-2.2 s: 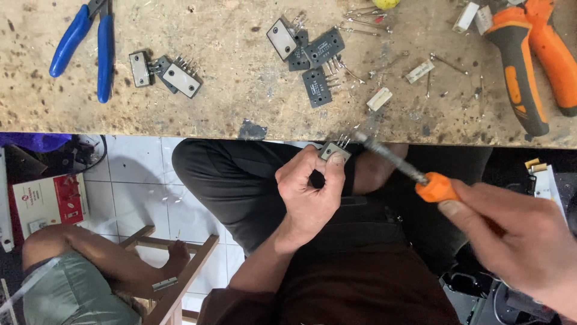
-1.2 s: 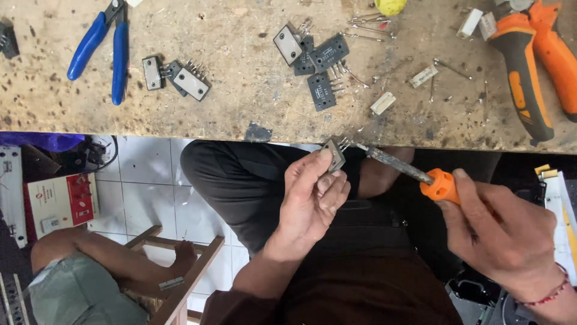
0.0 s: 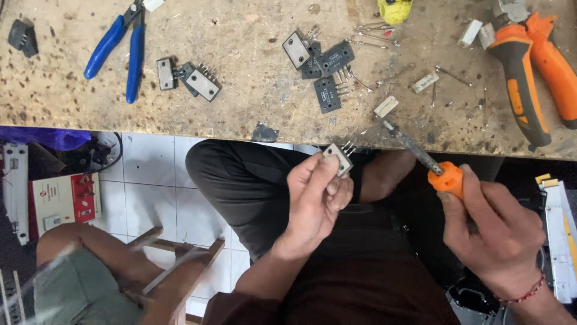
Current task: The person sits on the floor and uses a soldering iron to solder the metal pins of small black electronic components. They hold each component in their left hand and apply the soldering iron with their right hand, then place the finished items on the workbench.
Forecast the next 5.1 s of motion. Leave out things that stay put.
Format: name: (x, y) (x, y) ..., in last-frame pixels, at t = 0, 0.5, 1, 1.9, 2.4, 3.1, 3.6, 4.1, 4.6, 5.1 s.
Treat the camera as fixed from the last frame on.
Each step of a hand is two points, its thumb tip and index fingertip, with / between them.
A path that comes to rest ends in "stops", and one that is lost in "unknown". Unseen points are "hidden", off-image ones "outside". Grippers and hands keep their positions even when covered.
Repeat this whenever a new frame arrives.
orange-handled soldering iron: (444, 177) (427, 197) (441, 223) (458, 184) (473, 174) (421, 204) (423, 200) (419, 211) (423, 210) (432, 204)
black three-pin power transistor: (337, 160) (341, 168) (336, 164) (393, 193) (391, 189) (345, 172) (346, 180) (345, 176) stops
left hand: (333, 160)/(330, 186) (340, 171)/(337, 195) (338, 169)/(342, 178) (373, 197)/(388, 181) (378, 195)/(375, 164) (347, 174)/(344, 169) (349, 184)/(339, 178) (347, 178)/(342, 172) stops
right hand: (445, 186)/(462, 172) (433, 215)/(437, 190) (451, 242)/(443, 238) (399, 210)/(428, 179) (406, 194)/(434, 164) (421, 220)/(434, 190) (424, 210)/(439, 189) (421, 223)/(435, 197) (427, 220)/(437, 194) (434, 217)/(447, 191)

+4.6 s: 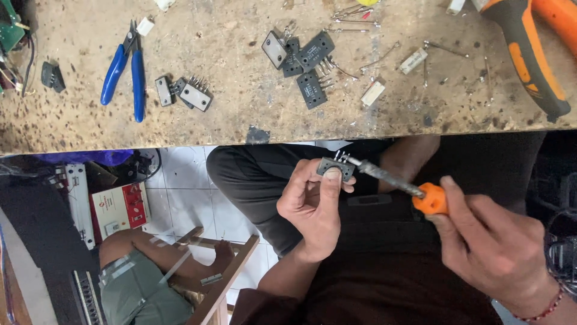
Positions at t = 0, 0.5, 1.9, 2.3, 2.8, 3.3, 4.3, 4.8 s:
orange-handled soldering iron: (429, 199) (439, 191) (455, 194) (443, 195) (438, 193) (437, 178) (444, 184) (453, 195)
black three-pin power transistor: (335, 169) (337, 170) (344, 168) (346, 173) (350, 176) (351, 180) (361, 187) (355, 186)
left hand: (334, 174)/(328, 163) (335, 175)/(329, 164) (341, 171)/(342, 162) (341, 174)/(346, 164) (344, 176)/(351, 166) (343, 180)/(349, 165) (358, 195)/(382, 187) (352, 196)/(378, 185)
right hand: (435, 209)/(443, 180) (442, 205)/(455, 176) (456, 207)/(471, 177) (450, 203)/(458, 178) (441, 199)/(451, 174) (443, 179)/(455, 168) (445, 186)/(460, 170) (459, 194)/(469, 177)

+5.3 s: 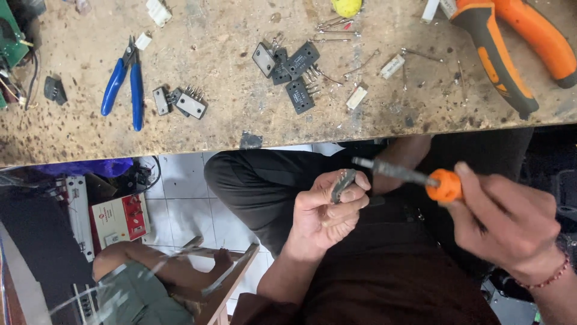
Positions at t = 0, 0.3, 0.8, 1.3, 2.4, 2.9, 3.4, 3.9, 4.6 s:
orange-handled soldering iron: (442, 185) (437, 194) (450, 173) (450, 182) (424, 180) (424, 190) (437, 180) (430, 184) (423, 182)
black three-pin power transistor: (343, 185) (344, 185) (341, 186) (328, 166) (328, 168) (329, 172) (336, 171) (334, 170) (338, 173)
left hand: (338, 194)/(363, 186) (340, 194)/(365, 185) (336, 199)/(364, 187) (324, 170)/(322, 158) (324, 172)/(322, 162) (326, 175)/(323, 166) (330, 173)/(336, 171) (332, 173)/(332, 164) (330, 176)/(339, 161)
right hand: (452, 182)/(457, 166) (446, 191)/(449, 174) (458, 172)/(467, 156) (454, 191)/(456, 169) (427, 184)/(439, 167) (431, 200)/(436, 173) (439, 191)/(452, 165) (436, 184)/(440, 167) (428, 181)/(435, 166)

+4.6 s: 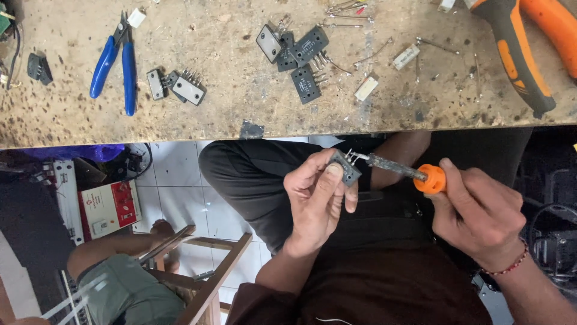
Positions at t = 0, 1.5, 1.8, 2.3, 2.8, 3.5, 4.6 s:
orange-handled soldering iron: (429, 179) (456, 173) (442, 186) (436, 184) (435, 184) (452, 169) (458, 169)
black three-pin power transistor: (344, 168) (350, 176) (351, 178) (351, 179) (352, 179) (352, 185) (342, 171)
left hand: (336, 170)/(345, 155) (343, 181)/(349, 170) (344, 182)/(348, 168) (343, 181)/(346, 166) (343, 181)/(344, 161) (345, 186)/(352, 179) (337, 176)/(336, 164)
right hand: (434, 178)/(442, 163) (464, 170)/(471, 161) (448, 183)/(454, 170) (440, 189)/(447, 167) (443, 182)/(445, 167) (461, 166)/(466, 155) (469, 172)/(472, 155)

